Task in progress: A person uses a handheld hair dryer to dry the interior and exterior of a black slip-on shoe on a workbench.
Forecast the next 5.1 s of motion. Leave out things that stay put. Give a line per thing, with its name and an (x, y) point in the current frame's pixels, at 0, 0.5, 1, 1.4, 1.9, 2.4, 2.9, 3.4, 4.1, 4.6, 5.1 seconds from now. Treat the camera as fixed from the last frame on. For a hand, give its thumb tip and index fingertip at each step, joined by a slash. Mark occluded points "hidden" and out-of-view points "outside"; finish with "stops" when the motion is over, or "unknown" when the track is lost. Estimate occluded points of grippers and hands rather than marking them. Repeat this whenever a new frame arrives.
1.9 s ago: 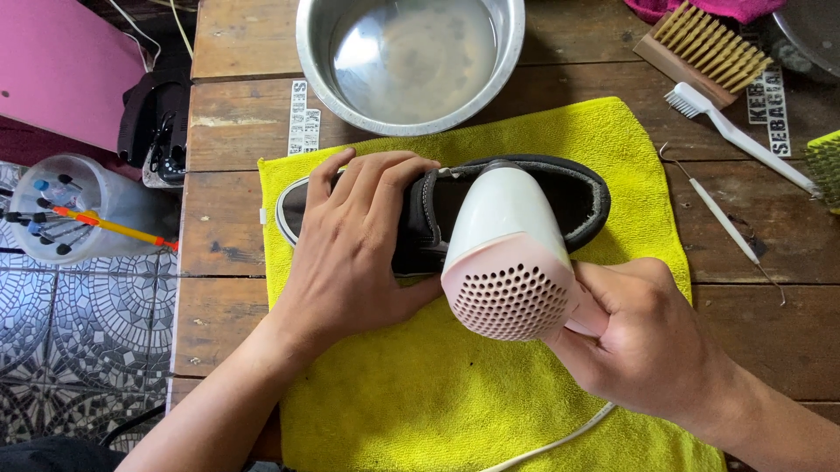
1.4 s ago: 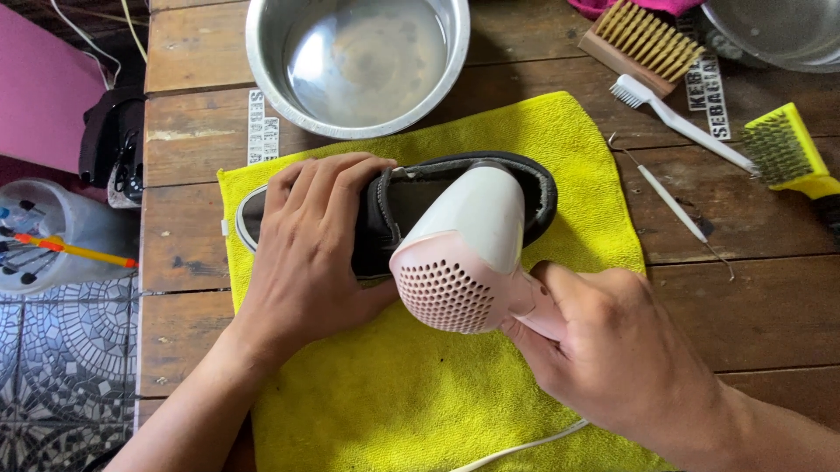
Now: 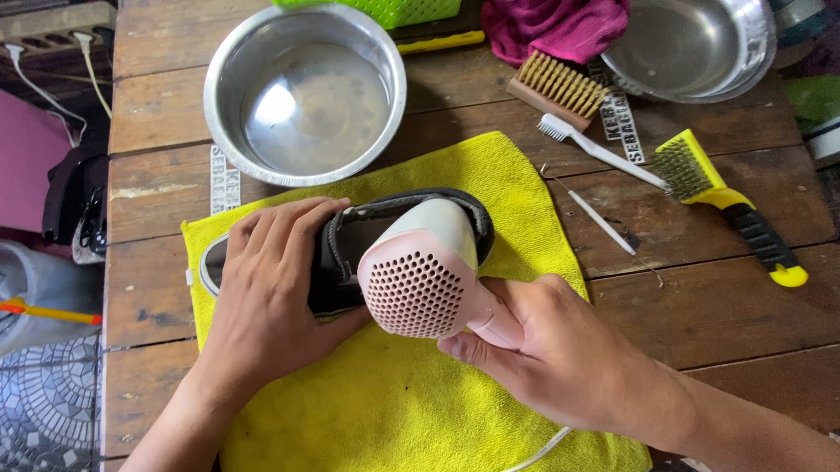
pink and white hair dryer: (427, 273) (452, 223) (469, 223) (504, 230) (502, 282) (499, 288) (525, 281) (480, 280) (485, 296) (480, 280) (478, 263)
black slip-on shoe: (344, 252) (339, 258) (345, 255) (333, 264) (326, 275) stops
left hand: (380, 302)/(344, 207) (384, 310)/(333, 189) (375, 298)/(370, 275) (378, 314)/(379, 303) (349, 353)/(377, 352) (358, 353)/(387, 356) (355, 354)/(383, 351) (353, 363)/(383, 356) (358, 373)/(395, 361) (380, 330)/(366, 362) (369, 339)/(367, 368)
right hand: (443, 339)/(484, 345) (458, 312)/(467, 312) (476, 312)/(488, 317) (514, 342)/(525, 348) (529, 383)/(508, 349) (530, 391)/(511, 362) (571, 386)/(548, 354) (517, 379)/(515, 377) (514, 394)/(517, 392) (506, 378)/(535, 384) (520, 355)/(512, 365)

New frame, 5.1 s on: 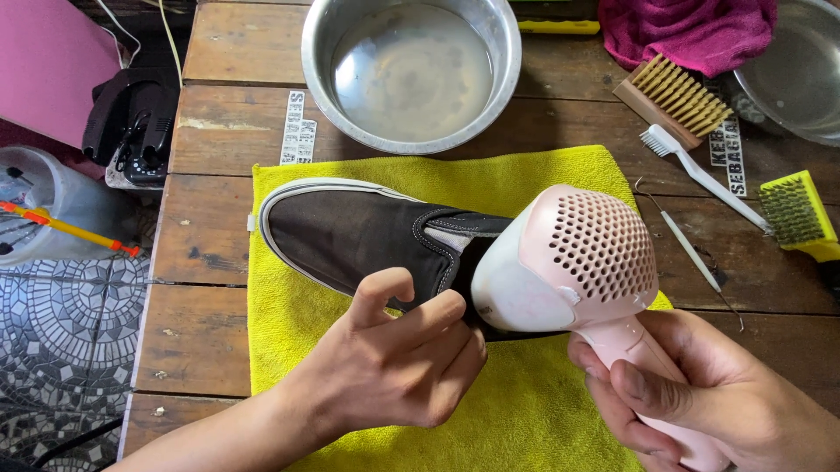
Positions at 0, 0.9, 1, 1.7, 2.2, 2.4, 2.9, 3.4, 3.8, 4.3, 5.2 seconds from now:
pink and white hair dryer: (575, 269) (564, 391) (525, 405) (447, 415) (441, 396) (435, 409) (432, 413) (440, 400) (443, 385) (451, 383) (475, 372)
black slip-on shoe: (423, 249) (442, 237) (443, 239) (445, 245) (429, 242) (431, 241) (434, 243) (436, 223) stops
left hand: (462, 329)/(446, 357) (481, 266)/(478, 263) (481, 261)/(479, 258) (475, 283)/(465, 278) (392, 277)/(390, 175) (411, 307)/(398, 176) (420, 292)/(404, 181) (415, 276)/(395, 169) (422, 285)/(393, 168) (407, 257)/(409, 175) (396, 225)/(410, 177)
right hand: (619, 378)/(591, 383) outside/(574, 428) outside/(552, 435) (512, 471)/(551, 456) (509, 433)/(533, 436) (494, 443)/(534, 443) (487, 449)/(525, 440) (494, 442)/(527, 434) (505, 436)/(524, 420) (508, 437)/(542, 435) (535, 435)/(577, 443)

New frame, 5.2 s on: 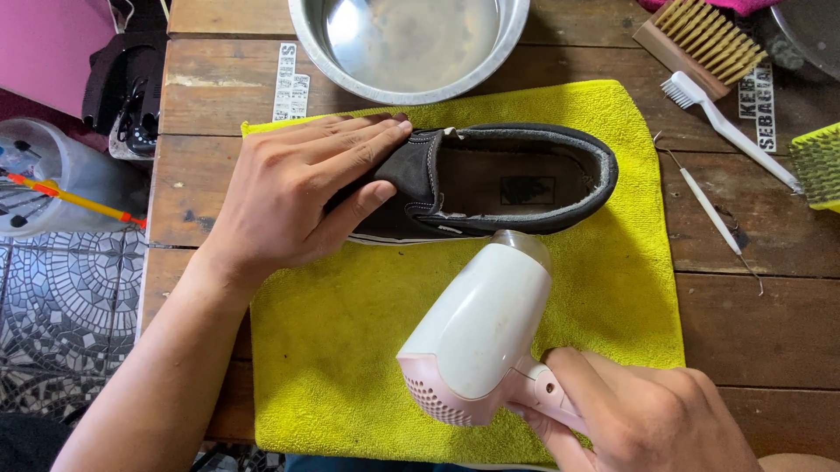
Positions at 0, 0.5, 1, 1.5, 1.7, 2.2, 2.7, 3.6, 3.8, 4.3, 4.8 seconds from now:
pink and white hair dryer: (479, 338) (461, 360) (735, 213) (766, 188) (753, 189) (706, 194) (644, 212) (610, 203) stops
black slip-on shoe: (440, 184) (437, 184) (435, 183) (431, 184) (433, 185) (436, 184) (396, 193) (384, 190) (396, 187) (402, 187) (404, 188)
left hand: (393, 183)/(409, 131) (392, 185)/(410, 133) (393, 185)/(410, 132) (391, 177)/(406, 136) (393, 173)/(407, 138) (329, 119)/(314, 102) (378, 176)/(373, 148) (392, 201)/(389, 136) (406, 201)/(409, 125) (448, 246)/(396, 109) (450, 243)/(398, 110)
right hand: (539, 400)/(582, 409) (522, 419)/(579, 418) (692, 351)/(650, 341) (746, 302)/(696, 314) (724, 295)/(681, 308) (637, 330)/(647, 321) (565, 317)/(580, 317) (543, 304)/(560, 293) (544, 303)/(559, 292) (544, 302)/(555, 287) (543, 302)/(554, 287)

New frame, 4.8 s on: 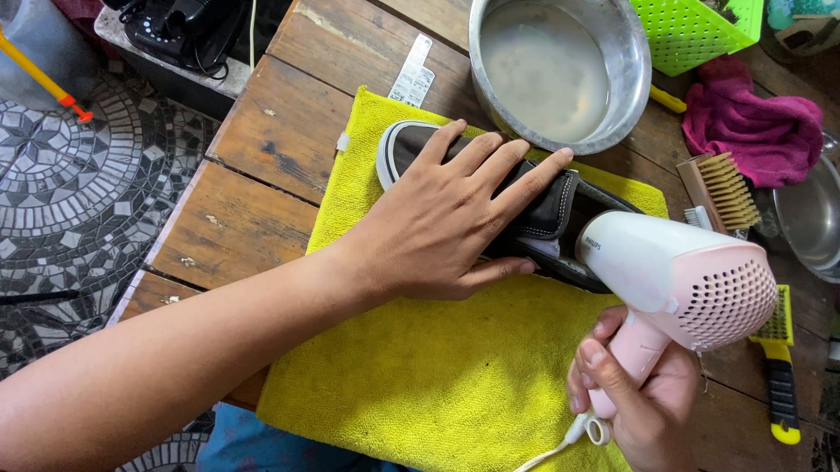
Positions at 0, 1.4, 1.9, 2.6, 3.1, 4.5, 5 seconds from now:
pink and white hair dryer: (672, 282) (669, 280) (668, 281) (669, 281) (673, 267) (657, 262) (653, 262)
right hand: (589, 348)/(598, 338) (589, 350)/(599, 339) (587, 349)/(596, 339) (589, 349)/(597, 338) (610, 345)/(609, 331) (593, 334)/(594, 321) (627, 365)/(593, 318)

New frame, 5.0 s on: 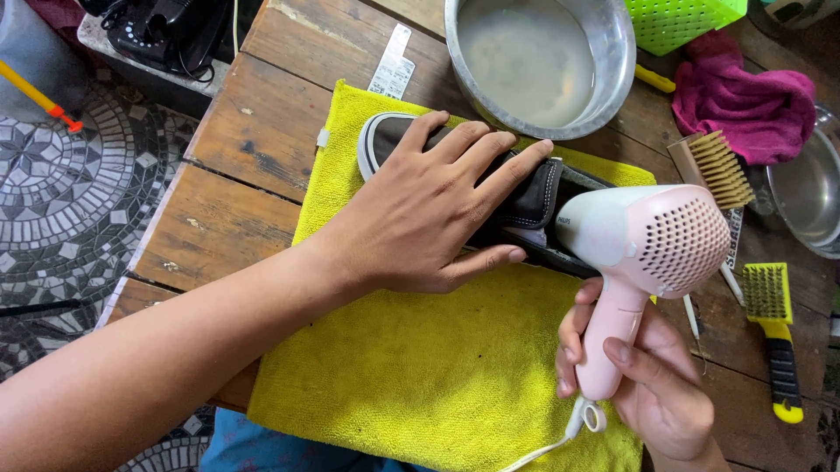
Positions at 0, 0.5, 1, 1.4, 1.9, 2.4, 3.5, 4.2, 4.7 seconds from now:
pink and white hair dryer: (639, 245) (810, 279) outside outside (826, 338) (668, 339) (575, 361) (499, 348) (451, 358)
black slip-on shoe: (512, 199) (506, 200) (514, 197) (514, 197) (498, 192) (442, 146) (551, 204) (520, 196) (513, 197)
left hand: (529, 257)/(549, 144) (540, 254)/(571, 142) (576, 268)/(609, 210) (591, 292)/(614, 236) (655, 273)/(617, 271) (536, 208)/(528, 221) (655, 267)/(644, 272) (601, 259)/(602, 221) (576, 241)/(569, 241)
right hand: (615, 351)/(582, 305) (767, 402)/(724, 355) (783, 377)/(746, 349) (766, 369)/(741, 347) (781, 427)/(724, 392) (647, 439)/(683, 469) outside/(566, 410) (533, 448)/(517, 414) (478, 427)/(484, 425)

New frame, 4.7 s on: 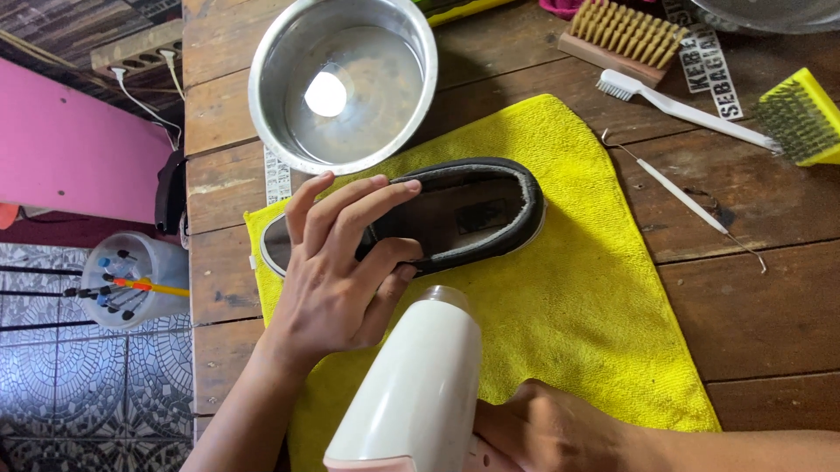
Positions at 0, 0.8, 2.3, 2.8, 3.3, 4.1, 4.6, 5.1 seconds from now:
pink and white hair dryer: (417, 393) (455, 357) (551, 295) (539, 327) (462, 356) (525, 333) (533, 337) (540, 341)
left hand: (406, 259)/(416, 256) (416, 272)/(412, 258) (375, 255)/(386, 263) (383, 253)/(398, 238) (407, 277)/(406, 263) (413, 263)/(404, 260) (416, 266)/(418, 254) (424, 275)/(422, 244)
right hand: (458, 453)/(481, 443) (478, 460)/(506, 436) (524, 438)/(527, 390) (535, 458)/(514, 363) (485, 458)/(554, 456) (522, 450)/(516, 377) unknown

